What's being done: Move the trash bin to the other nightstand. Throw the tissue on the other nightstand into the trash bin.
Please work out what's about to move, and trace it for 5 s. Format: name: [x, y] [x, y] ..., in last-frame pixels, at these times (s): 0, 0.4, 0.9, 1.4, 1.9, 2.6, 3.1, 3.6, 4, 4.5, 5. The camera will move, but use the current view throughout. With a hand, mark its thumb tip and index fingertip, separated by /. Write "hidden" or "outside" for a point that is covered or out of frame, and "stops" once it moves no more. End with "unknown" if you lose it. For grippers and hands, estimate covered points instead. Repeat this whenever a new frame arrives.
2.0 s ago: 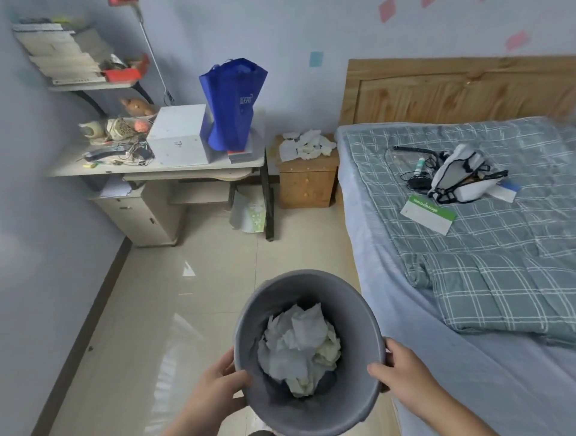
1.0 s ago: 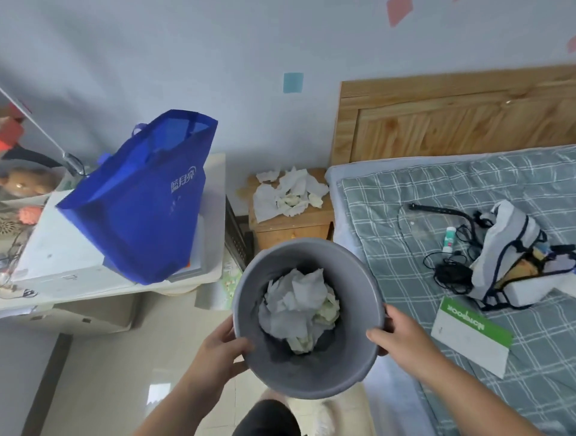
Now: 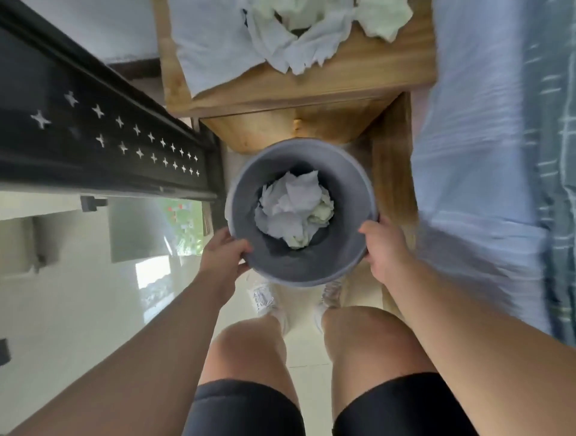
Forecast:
gray trash bin: [301, 212] [292, 195] [284, 191] stops
crumpled yellowish tissue: [292, 11] [292, 11] [292, 11] [292, 11] [292, 11] outside [244, 71] [270, 194] hidden hidden hidden
crumpled yellowish tissue: [383, 15] [383, 15] [383, 15] [383, 15] [383, 15] outside [372, 57] [300, 179] hidden hidden hidden
narrow white tissue: hidden hidden hidden [265, 27] [265, 27] [265, 27] [265, 27] [265, 27] [265, 27] [265, 27] outside
small white tissue: [311, 47] [311, 47] [311, 47] [311, 47] [311, 47] [311, 47] [311, 47] [311, 47] [311, 47] [311, 47] [315, 21]
left hand: [247, 255]/[249, 237] [247, 230]/[250, 215] [244, 226]/[247, 211] [238, 163]/[242, 149] outside outside [248, 79]/[235, 68] [262, 194]/[253, 193] [258, 144]/[262, 130] [272, 35]/outside outside
right hand: [360, 229]/[356, 212] [343, 210]/[337, 197] [335, 209]/[333, 193] [363, 160]/[359, 150] outside outside [356, 72]/[358, 23] [304, 173]/[309, 161] [323, 113]/[318, 109] [310, 65]/[305, 28] [331, 23]/[324, 15]

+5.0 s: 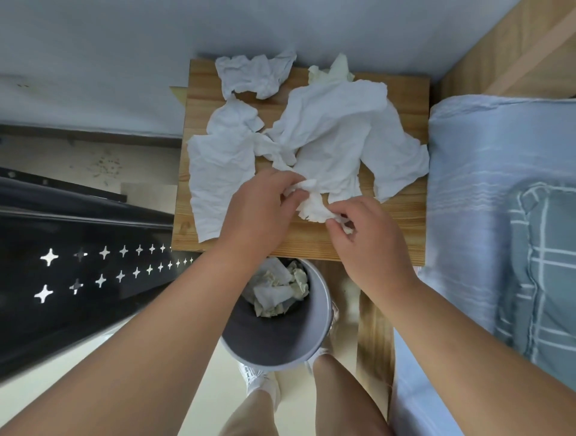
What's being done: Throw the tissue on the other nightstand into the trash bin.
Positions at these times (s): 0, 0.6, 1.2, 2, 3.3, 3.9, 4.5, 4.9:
narrow white tissue: [301, 187] [250, 296] [260, 319] hidden hidden hidden hidden hidden
small white tissue: [320, 211] [321, 291] [289, 304] hidden hidden hidden hidden hidden
flat white tissue sheet: [218, 180] [218, 180] [218, 180] [218, 180] [240, 317] [259, 316] [276, 293] [276, 293]
white tissue sheet: [326, 108] [326, 108] [326, 108] [326, 108] [311, 285] [297, 295] [302, 294] [302, 294]
white tissue sheet: [331, 157] [331, 157] [331, 157] [331, 157] [331, 157] [331, 157] [331, 157] [336, 135]
white tissue sheet: [395, 153] [395, 153] [395, 153] [395, 153] [395, 153] [395, 153] [395, 153] [381, 130]
left hand: [299, 187]/[300, 178] [241, 299]/[250, 290] [255, 335]/[257, 305] [252, 177]/[239, 148] [221, 312]/[227, 299] [247, 320]/[239, 306] [321, 201]/[318, 181] [329, 176]/[330, 141]
right hand: [334, 219]/[329, 208] [321, 294]/[322, 296] [299, 310]/[302, 300] [334, 136]/[331, 119] [323, 300]/[305, 283] [305, 311]/[301, 298] [385, 190]/[382, 184] [376, 170]/[387, 132]

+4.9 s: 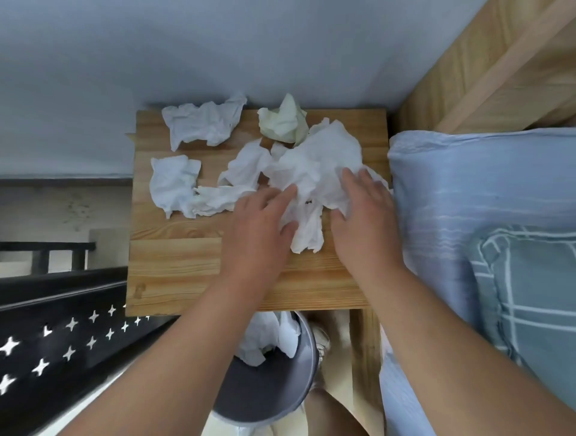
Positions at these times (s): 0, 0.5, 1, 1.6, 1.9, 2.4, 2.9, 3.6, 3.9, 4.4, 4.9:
white tissue sheet: [294, 177] [245, 187] [194, 347] [230, 383] [235, 404] hidden hidden hidden hidden hidden hidden
white tissue sheet: [342, 166] [350, 187] [277, 332] [267, 355] [248, 332] [248, 332] [248, 332] hidden hidden hidden hidden
crumpled white tissue: [236, 178] [236, 178] [236, 178] [236, 178] [236, 178] [236, 178] [254, 181] [223, 351] [220, 377] [239, 371] hidden
twisted white tissue: [309, 230] [309, 230] [309, 230] [309, 230] [309, 230] [309, 230] [310, 222] [284, 369] [280, 386] [270, 375] [252, 386]
left hand: [292, 220]/[289, 183] [247, 206]/[262, 208] [196, 359]/[202, 365] [221, 384]/[218, 358] [213, 363]/[216, 351] [239, 224]/[233, 194] [253, 201]/[255, 185] [225, 368]/[226, 359] [219, 384]/[224, 370] [224, 376]/[226, 357] [209, 301]/[221, 296]
right hand: [340, 209]/[347, 168] [379, 208]/[370, 188] [300, 358]/[287, 360] [287, 370]/[284, 353] [290, 344]/[282, 343] [291, 226]/[307, 190] [314, 224]/[304, 212] [286, 362]/[275, 358] [280, 373]/[276, 365] [280, 362]/[278, 339] [271, 273]/[266, 254]

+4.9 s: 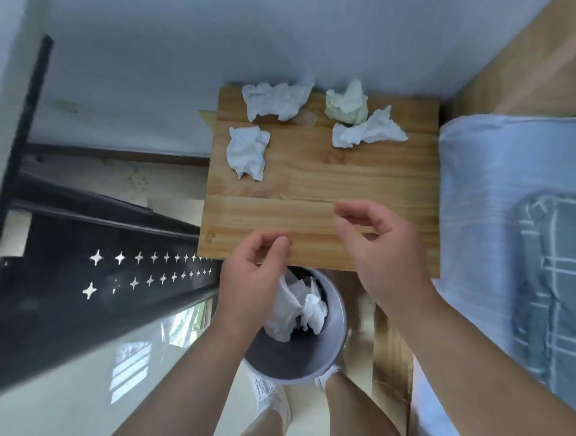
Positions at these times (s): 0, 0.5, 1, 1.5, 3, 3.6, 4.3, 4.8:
crumpled yellowish tissue: [347, 103] [347, 103] [351, 118] [287, 177] [276, 324] stops
long crumpled white tissue: [369, 130] [369, 130] [365, 148] [341, 182] [304, 297] [304, 297] [304, 297] hidden
small crumpled white tissue: [248, 152] [248, 152] [248, 152] [248, 152] [248, 152] [254, 151] [252, 195] [264, 313]
wide crumpled white tissue: [276, 100] [276, 100] [276, 100] [276, 100] [276, 100] [270, 107] [294, 130] [307, 300]
left hand: [281, 241]/[293, 237] [330, 122]/[325, 100] [362, 120]/[349, 96] [299, 176]/[279, 152] [247, 220]/[261, 225] [266, 155]/[251, 130] [249, 191]/[245, 173] [257, 303]/[258, 294]
right hand: [338, 220]/[335, 204] [366, 121]/[384, 95] [378, 145]/[374, 145] [354, 183]/[355, 180] [298, 212]/[293, 200] [283, 117]/[283, 90] [318, 152]/[310, 145] [325, 324]/[319, 315]

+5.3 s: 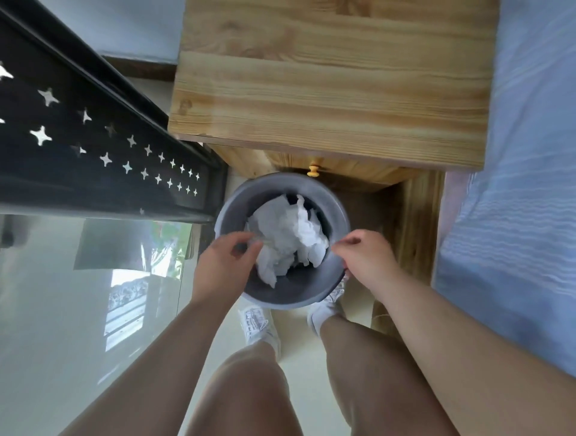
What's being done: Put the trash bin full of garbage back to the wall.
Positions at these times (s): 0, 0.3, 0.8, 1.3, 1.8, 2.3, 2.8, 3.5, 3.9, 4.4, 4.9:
left hand: [259, 242]/[255, 236] [235, 235]/[208, 211] [218, 270]/[227, 240] unknown
right hand: [335, 248]/[337, 250] [337, 237]/[363, 222] [352, 268]/[344, 261] unknown

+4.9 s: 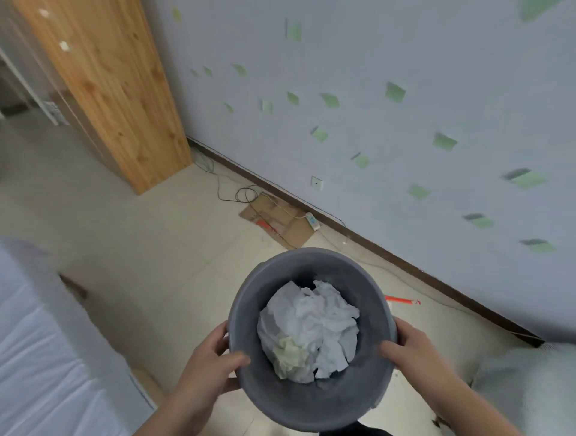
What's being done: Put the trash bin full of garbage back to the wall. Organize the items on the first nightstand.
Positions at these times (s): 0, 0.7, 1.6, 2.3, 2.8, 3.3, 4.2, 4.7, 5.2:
gray trash bin: [312, 340] [167, 178] [35, 107] outside outside outside outside outside outside
left hand: [247, 363]/[249, 319] [136, 214]/[124, 194] [5, 125]/outside outside outside outside outside outside outside
right hand: [379, 354]/[364, 326] [207, 165]/[196, 163] [70, 99]/[64, 103] outside outside outside outside outside outside

